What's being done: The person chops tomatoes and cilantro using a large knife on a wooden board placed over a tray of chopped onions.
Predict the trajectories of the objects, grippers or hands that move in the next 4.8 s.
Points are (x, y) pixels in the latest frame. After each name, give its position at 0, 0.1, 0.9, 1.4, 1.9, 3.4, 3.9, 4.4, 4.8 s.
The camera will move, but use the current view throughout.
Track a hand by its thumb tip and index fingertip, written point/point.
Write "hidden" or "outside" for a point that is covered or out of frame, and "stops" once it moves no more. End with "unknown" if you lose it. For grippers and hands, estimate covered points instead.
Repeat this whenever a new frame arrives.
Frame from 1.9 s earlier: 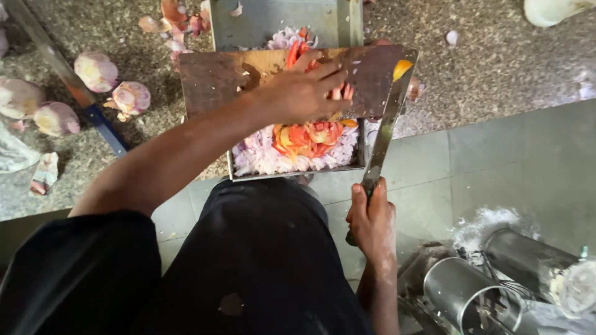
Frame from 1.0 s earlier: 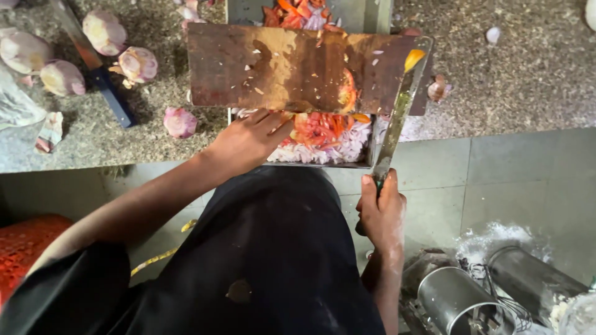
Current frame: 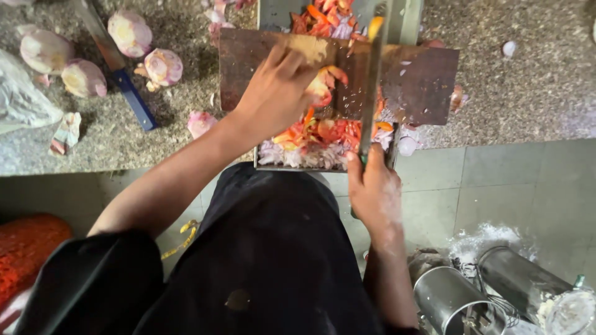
large green-handled knife: (370, 102) (355, 87) (324, 78) (322, 90) (356, 100) (365, 117) (403, 146) (372, 184) (390, 110)
red tomato: hidden hidden hidden hidden hidden outside outside outside (367, 104)
pale red tomato chunk: (321, 87) (319, 87) (320, 81) (319, 82) (323, 74) hidden hidden hidden hidden
left hand: (310, 99)/(317, 68) (308, 104)/(315, 79) (299, 92)/(304, 86) (300, 91)/(302, 85) (306, 104)/(316, 86) outside unknown
right hand: (350, 154)/(363, 151) (336, 140)/(353, 133) (304, 123)/(333, 118) (301, 126)/(325, 123) (329, 156)/(342, 155) (336, 152)/(343, 155) (376, 178)/(389, 183) (369, 202)/(379, 197) (375, 149)/(392, 140)

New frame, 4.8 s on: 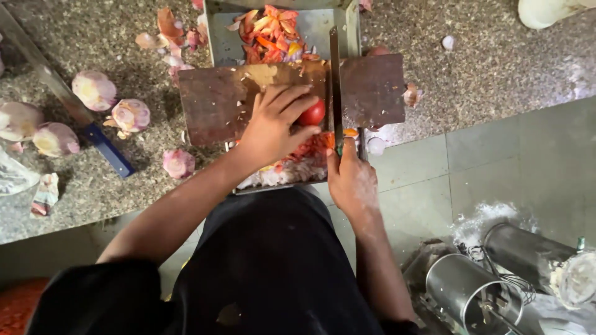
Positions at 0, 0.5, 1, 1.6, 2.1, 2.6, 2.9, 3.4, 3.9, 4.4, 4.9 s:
large green-handled knife: (337, 112) (322, 108) (336, 107) (330, 110) (326, 111) (315, 108) (320, 107) (308, 102) (365, 118) (334, 109) (330, 110)
red tomato: (310, 111) (314, 115) (310, 109) (307, 106) (313, 102) (315, 105) (314, 106) (315, 105) (327, 119) (319, 104) (325, 106)
left hand: (313, 130)/(314, 100) (307, 129)/(311, 113) (301, 122)/(306, 108) (296, 117)/(304, 108) (298, 114)/(302, 108) (296, 113)/(301, 108) (296, 112)/(301, 107) (294, 107)/(299, 106) (310, 119)/(336, 109) (315, 121)/(318, 106) (313, 120)/(315, 112)
right hand: (331, 152)/(346, 139) (312, 147)/(333, 134) (322, 146)/(336, 148) (324, 142)/(346, 135) (313, 142)/(334, 137) (298, 138)/(321, 126) (310, 136)/(324, 142) (292, 145)/(318, 130) (339, 155)/(352, 157) (317, 146)/(335, 140) (311, 149)/(331, 141)

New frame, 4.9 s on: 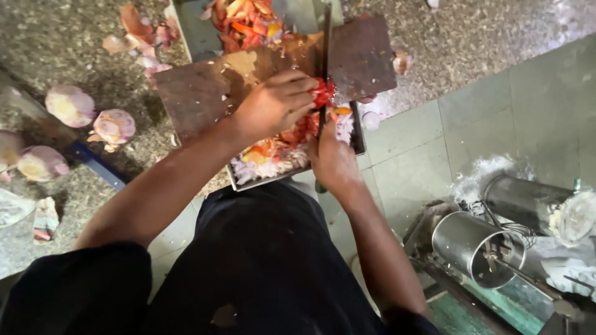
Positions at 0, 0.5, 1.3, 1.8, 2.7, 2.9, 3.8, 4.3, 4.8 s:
large green-handled knife: (324, 95) (324, 124) (314, 96) (309, 106) (302, 93) (314, 138) (360, 151) (337, 138) (368, 126)
red tomato: (320, 92) (319, 89) (320, 82) (316, 76) (315, 77) (315, 82) (322, 134) (327, 145) (327, 145)
left hand: (310, 108)/(310, 100) (307, 103)/(307, 95) (303, 101)/(304, 92) (293, 92)/(292, 90) (292, 85)/(290, 79) (287, 85)/(288, 76) (308, 188)/(309, 155) (202, 188)/(198, 184) (15, 40)/(3, 24)
right hand: (311, 138)/(330, 126) (309, 168)/(326, 163) (302, 139)/(322, 128) (302, 156)/(321, 141) (299, 143)/(317, 133) (313, 180)/(328, 175) (355, 187)/(365, 184) (334, 182)/(345, 173) (348, 166)/(357, 169)

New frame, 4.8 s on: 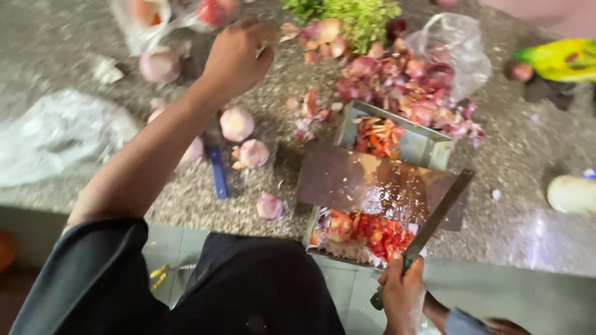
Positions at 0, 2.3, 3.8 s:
large green-handled knife: (427, 234) hidden (383, 198)
bunch of dark green cilantro: hidden outside (403, 185)
left hand: (271, 52)/(273, 43) outside (368, 185)/(376, 180)

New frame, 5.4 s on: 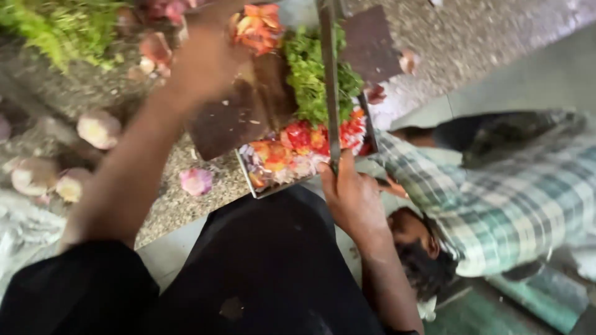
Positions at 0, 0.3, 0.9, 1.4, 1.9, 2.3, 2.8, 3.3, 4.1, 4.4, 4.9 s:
large green-handled knife: (332, 98) (407, 138) (407, 168) (389, 150) (387, 200) (407, 204) (407, 182) (383, 136) (345, 128) (347, 144) (347, 146)
bunch of dark green cilantro: (319, 74) (350, 85) (293, 74) (288, 84) (283, 93) (313, 144) (325, 101) (344, 120) (345, 121) (345, 118) (346, 112)
left hand: (285, 83)/(268, 22) (324, 113)/(351, 65) (262, 75)/(278, 59) (217, 76)/(217, 66) (282, 118)/(280, 109) (316, 132)/(309, 111) (340, 112)/(336, 89) (322, 134)/(340, 113) (327, 129)/(338, 121) (328, 128)/(335, 120) (328, 128)/(333, 121)
right hand: (323, 170)/(343, 157) (366, 196)/(377, 195) (369, 224)/(389, 217) (362, 195)/(370, 191) (356, 260)/(366, 259) (386, 246)/(392, 244) (388, 222)/(394, 223) (370, 187)/(382, 183) (340, 163)/(356, 154) (341, 176)/(355, 169) (343, 182)/(357, 173)

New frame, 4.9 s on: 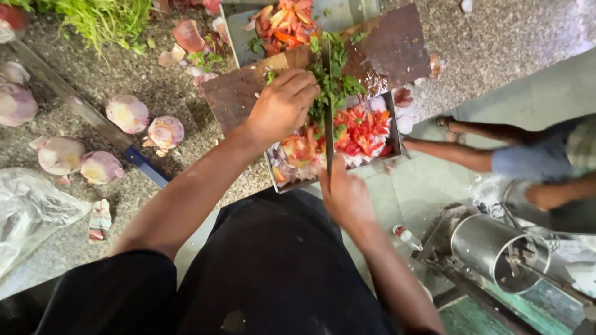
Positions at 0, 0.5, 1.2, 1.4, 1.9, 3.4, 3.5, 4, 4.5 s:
large green-handled knife: (329, 126) (326, 103) (323, 112) (322, 118) (324, 136) (311, 99) (313, 106) (309, 100) (312, 98)
bunch of dark green cilantro: (331, 81) (336, 81) (334, 78) (330, 80) (333, 83) (329, 77) (329, 78) (332, 77) (317, 85)
left hand: (309, 100)/(315, 91) (310, 98)/(313, 93) (305, 97)/(309, 96) (304, 99)/(307, 98) (304, 100)/(308, 98) (303, 103)/(300, 101) (303, 100)/(298, 101) (297, 107)/(295, 104) (297, 115)/(301, 102)
right hand: (321, 164)/(337, 157) (319, 149)/(337, 143) (316, 160)/(332, 154) (311, 156)/(328, 153) (313, 174)/(330, 166) (304, 145)/(323, 141) (307, 156)/(325, 149) (305, 147)/(326, 135) (308, 145)/(325, 136)

